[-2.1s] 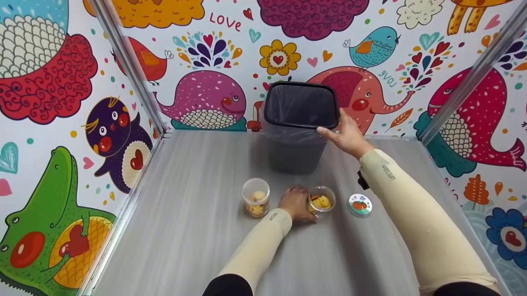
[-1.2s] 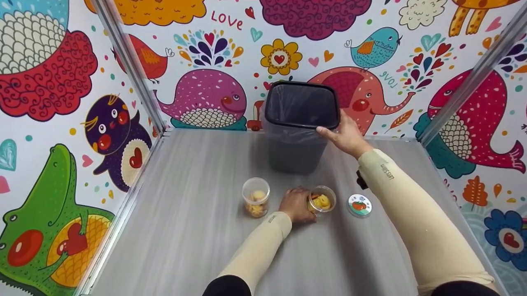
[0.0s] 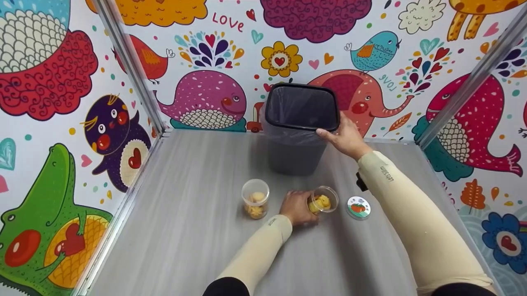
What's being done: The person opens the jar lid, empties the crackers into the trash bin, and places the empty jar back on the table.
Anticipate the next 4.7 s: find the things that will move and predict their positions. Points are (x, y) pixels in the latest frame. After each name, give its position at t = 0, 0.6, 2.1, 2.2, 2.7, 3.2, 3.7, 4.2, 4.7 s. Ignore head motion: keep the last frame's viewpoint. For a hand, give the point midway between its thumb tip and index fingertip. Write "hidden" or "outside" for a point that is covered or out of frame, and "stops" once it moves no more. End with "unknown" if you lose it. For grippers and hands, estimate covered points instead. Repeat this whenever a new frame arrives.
clear plastic jar: (322, 202) (318, 194) (255, 105) (256, 102) (263, 96) (270, 93) (278, 97) (285, 100) (287, 102)
left hand: (317, 211) (316, 203) (251, 115) (251, 113) (252, 103) (258, 95) (270, 88) (279, 88) (286, 92)

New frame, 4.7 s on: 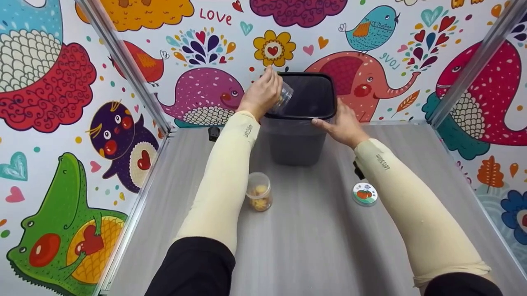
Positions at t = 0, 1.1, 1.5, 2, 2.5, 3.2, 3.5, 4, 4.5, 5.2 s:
clear plastic jar: (279, 93) (280, 92) (282, 90) (272, 99) (287, 176) (314, 211) (314, 208) (321, 200) (326, 193) (321, 189)
left hand: (277, 83) (288, 87) (273, 84) (265, 108) (290, 183) (311, 220) (312, 216) (317, 208) (322, 201) (318, 199)

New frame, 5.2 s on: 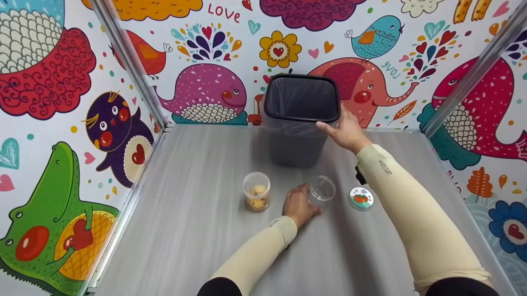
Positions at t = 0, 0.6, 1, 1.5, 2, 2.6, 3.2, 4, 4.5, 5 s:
left hand: (315, 201) (312, 203) (311, 205) (303, 227) (249, 222) (238, 208) (251, 202) (257, 201) stops

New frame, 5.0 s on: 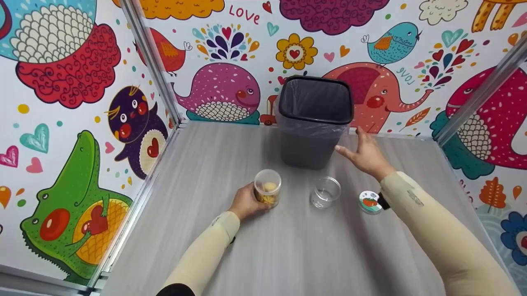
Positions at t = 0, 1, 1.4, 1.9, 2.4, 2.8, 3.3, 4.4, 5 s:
right hand: (346, 140) (285, 180) (277, 187) stops

